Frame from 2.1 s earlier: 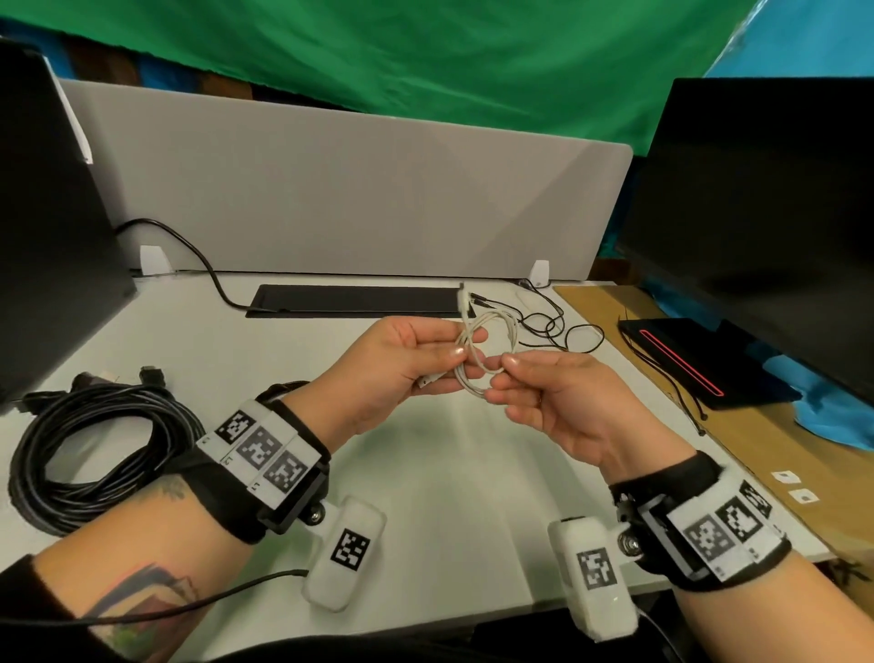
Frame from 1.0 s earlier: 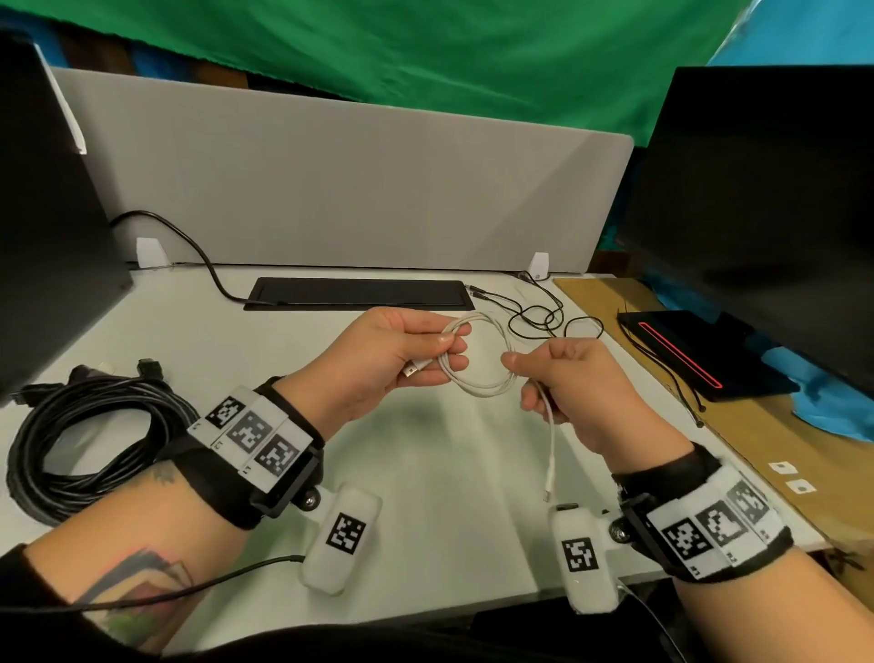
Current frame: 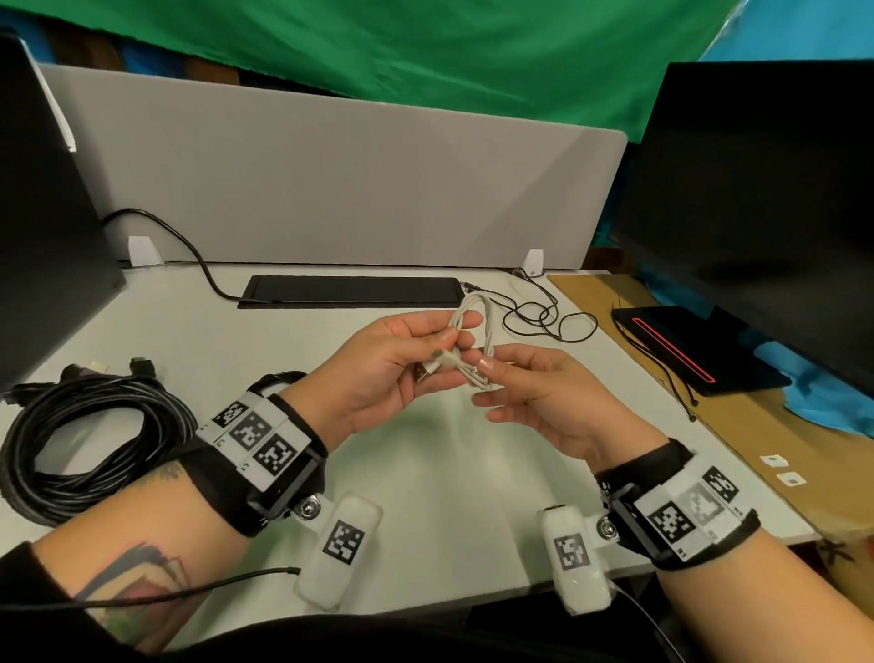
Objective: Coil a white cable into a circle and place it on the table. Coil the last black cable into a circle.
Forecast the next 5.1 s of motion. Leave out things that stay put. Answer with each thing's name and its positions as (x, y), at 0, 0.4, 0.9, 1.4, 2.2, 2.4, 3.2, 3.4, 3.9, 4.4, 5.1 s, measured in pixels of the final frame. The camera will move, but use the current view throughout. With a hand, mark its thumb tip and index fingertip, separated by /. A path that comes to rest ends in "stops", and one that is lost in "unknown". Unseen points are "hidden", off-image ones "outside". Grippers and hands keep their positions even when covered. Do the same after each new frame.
white USB cable: (471, 340) (500, 356) (464, 322) (436, 313) (376, 320) (385, 330) (290, 360) (257, 368) (274, 375) stops
thin black USB cable: (535, 313) (535, 313) (535, 313) (535, 313) (535, 313) (535, 313) (535, 313) (535, 313) (535, 313) (479, 316) (460, 349)
left hand: (454, 335)/(479, 321) (471, 353)/(489, 339) (428, 323)/(444, 311) (410, 315)/(419, 302) (382, 350)/(383, 322) (386, 364)/(378, 324) (287, 369)/(281, 365) (268, 384)/(250, 386) (329, 345)/(309, 331) (417, 339)/(418, 378) (363, 240)/(373, 267)
right hand: (477, 366)/(474, 367) (513, 371)/(517, 375) (497, 336)/(477, 346) (478, 342)/(466, 336) (398, 336)/(402, 337) (402, 356)/(416, 345) (333, 360)/(330, 355) (308, 368)/(307, 365) (376, 325)/(388, 324) (431, 365)/(438, 376) (526, 424)/(528, 424)

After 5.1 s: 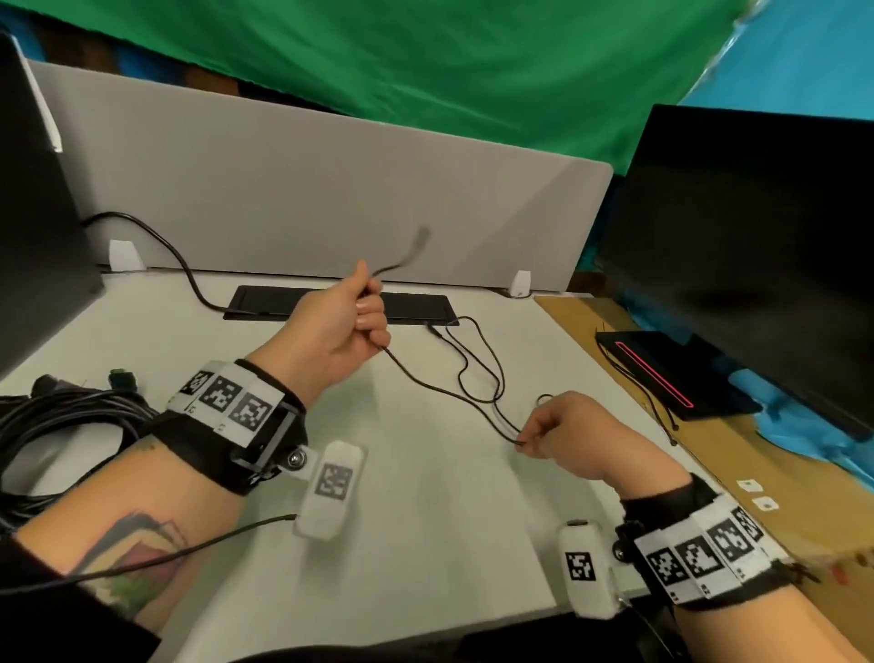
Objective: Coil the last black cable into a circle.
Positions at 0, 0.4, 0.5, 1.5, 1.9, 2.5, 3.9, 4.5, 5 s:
thin black USB cable: (457, 372) (443, 391) (443, 399) (506, 367) (472, 362) (450, 366) (448, 384) (461, 384) (429, 369)
left hand: (363, 259)/(373, 287) (379, 273)/(392, 291) (420, 297)/(437, 314) (473, 359)/(497, 445) (454, 321)/(464, 352) (428, 272)/(498, 288) (417, 283)/(448, 279) (463, 303)/(533, 330) (441, 311)/(482, 329)
right hand: (518, 447)/(520, 446) (503, 424)/(500, 408) (478, 412)/(470, 380) (478, 387)/(489, 426) (476, 393)/(467, 409) (450, 411)/(492, 448) (463, 401)/(449, 437) (477, 411)/(522, 426) (498, 373)/(475, 391)

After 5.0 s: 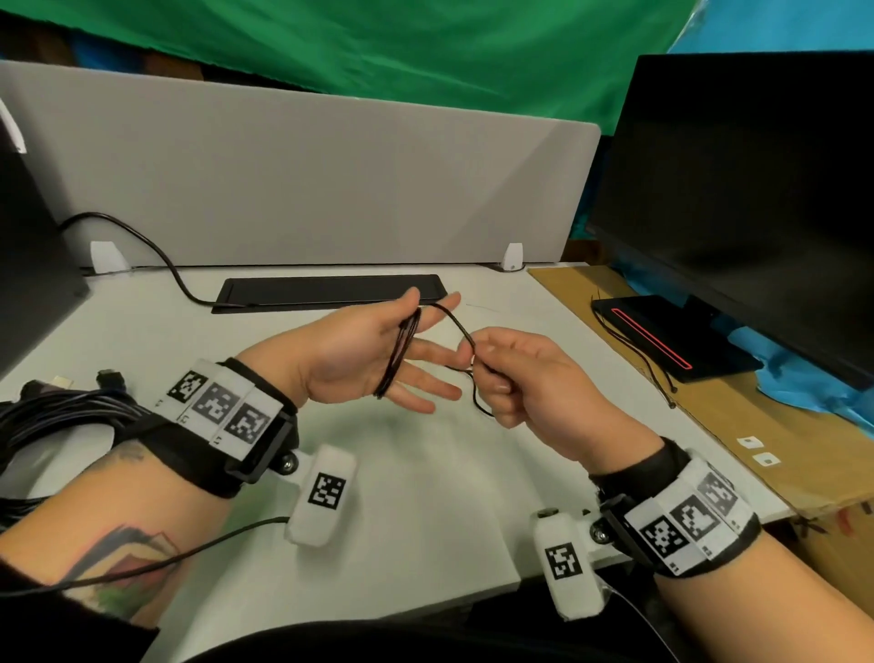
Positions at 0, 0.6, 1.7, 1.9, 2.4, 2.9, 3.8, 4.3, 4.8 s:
thin black USB cable: (414, 347) (411, 330) (410, 326) (429, 352) (434, 375) (435, 339) (452, 354) (461, 356) (439, 364)
left hand: (421, 286)/(466, 303) (406, 266)/(465, 268) (410, 262)/(472, 269) (456, 305)/(507, 365) (445, 346)/(457, 397) (429, 266)/(459, 254) (448, 290)/(484, 345) (463, 305)/(489, 354) (440, 290)/(458, 352)
right hand: (484, 346)/(461, 366) (431, 397)/(480, 433) (421, 398)/(477, 435) (448, 394)/(498, 399) (455, 377)/(468, 392) (436, 376)/(416, 402) (439, 377)/(438, 353) (457, 374)/(473, 368) (457, 361)/(444, 358)

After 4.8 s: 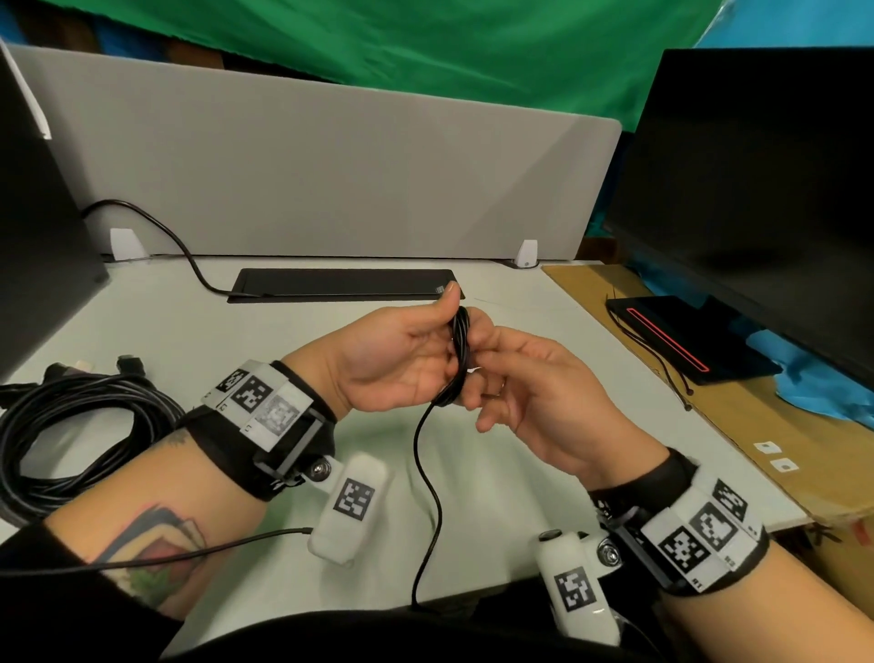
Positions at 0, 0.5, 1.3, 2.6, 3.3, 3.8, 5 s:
thin black USB cable: (457, 358) (458, 357) (462, 351) (442, 330) (437, 325) (469, 340) (467, 364)
left hand: (461, 284)/(479, 347) (467, 297)/(475, 352) (461, 281)/(473, 332) (456, 292)/(455, 345) (397, 254)/(417, 289) (448, 278)/(434, 312) (454, 307)/(449, 354)
right hand: (475, 356)/(463, 352) (478, 356)/(478, 365) (482, 345)/(507, 370) (495, 332)/(491, 358) (455, 382)/(434, 386) (465, 386)/(455, 371) (475, 382)/(468, 377)

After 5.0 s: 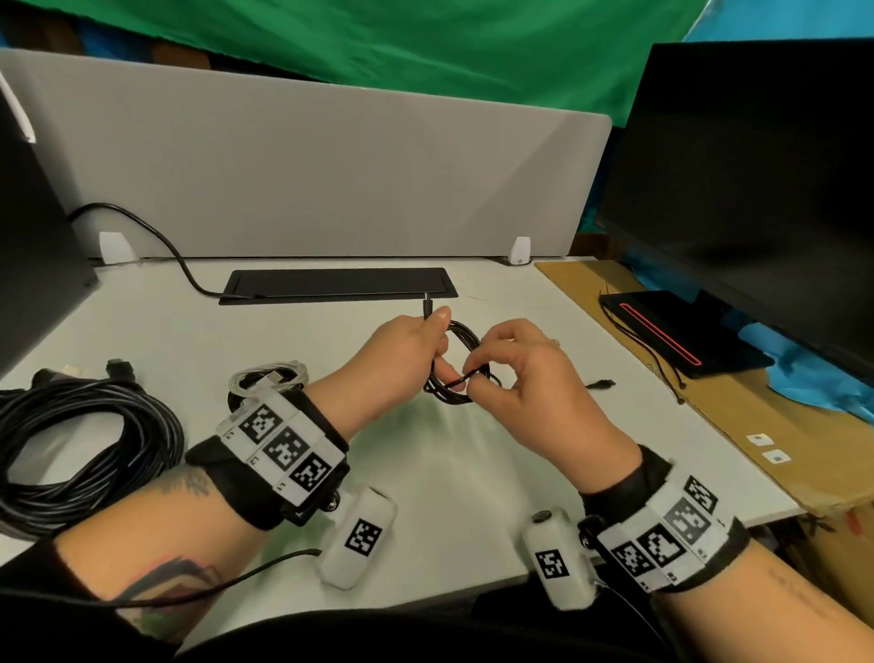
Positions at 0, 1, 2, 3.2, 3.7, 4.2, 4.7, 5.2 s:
thin black USB cable: (457, 362) (420, 300) (411, 309) (447, 330) (458, 356) (461, 369) (452, 356) (449, 356)
left hand: (443, 305)/(439, 352) (390, 245)/(400, 280) (387, 260)/(394, 291) (429, 271)/(433, 310) (456, 292)/(454, 334) (463, 311)/(457, 346) (436, 301)/(449, 328) (425, 305)/(442, 324)
right hand: (467, 380)/(459, 375) (505, 343)/(502, 350) (568, 313)/(564, 312) (487, 355)/(477, 354) (470, 368)/(459, 357) (469, 371)/(484, 331) (517, 311)/(519, 322) (551, 303)/(537, 314)

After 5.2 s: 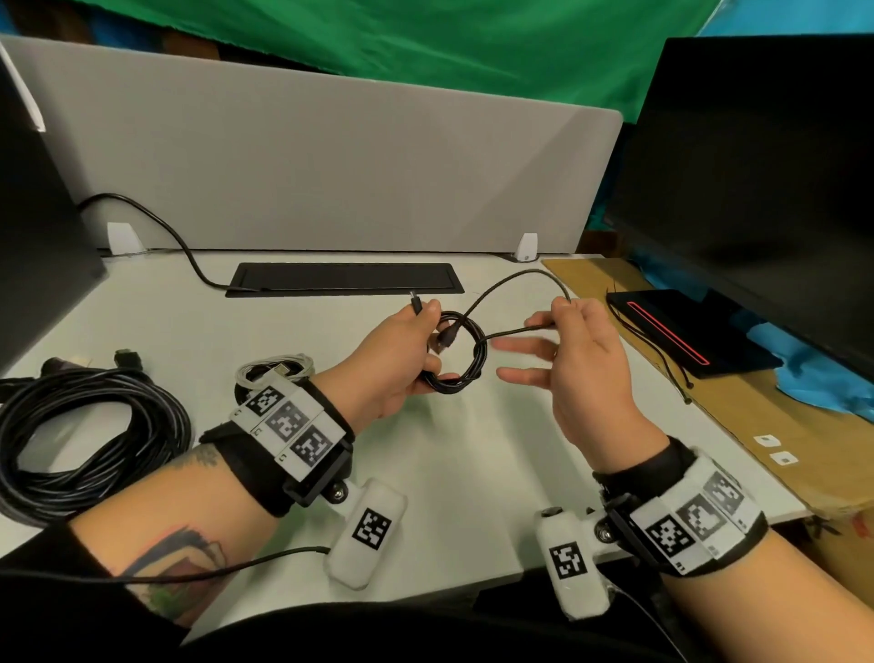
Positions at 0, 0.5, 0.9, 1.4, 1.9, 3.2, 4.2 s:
thin black USB cable: (456, 351) (467, 371) (470, 387) (464, 383) (469, 375) (456, 354) (472, 406)
left hand: (433, 299)/(449, 319) (473, 310)/(483, 334) (488, 335)/(493, 356) (480, 328)/(483, 356) (482, 329)/(484, 353) (463, 320)/(463, 331) (500, 377)/(518, 375)
right hand: (560, 299)/(546, 311) (537, 312)/(535, 324) (509, 336)/(496, 341) (490, 339)/(462, 341) (498, 366)/(498, 339) (496, 345)/(488, 336) (542, 296)/(525, 335)

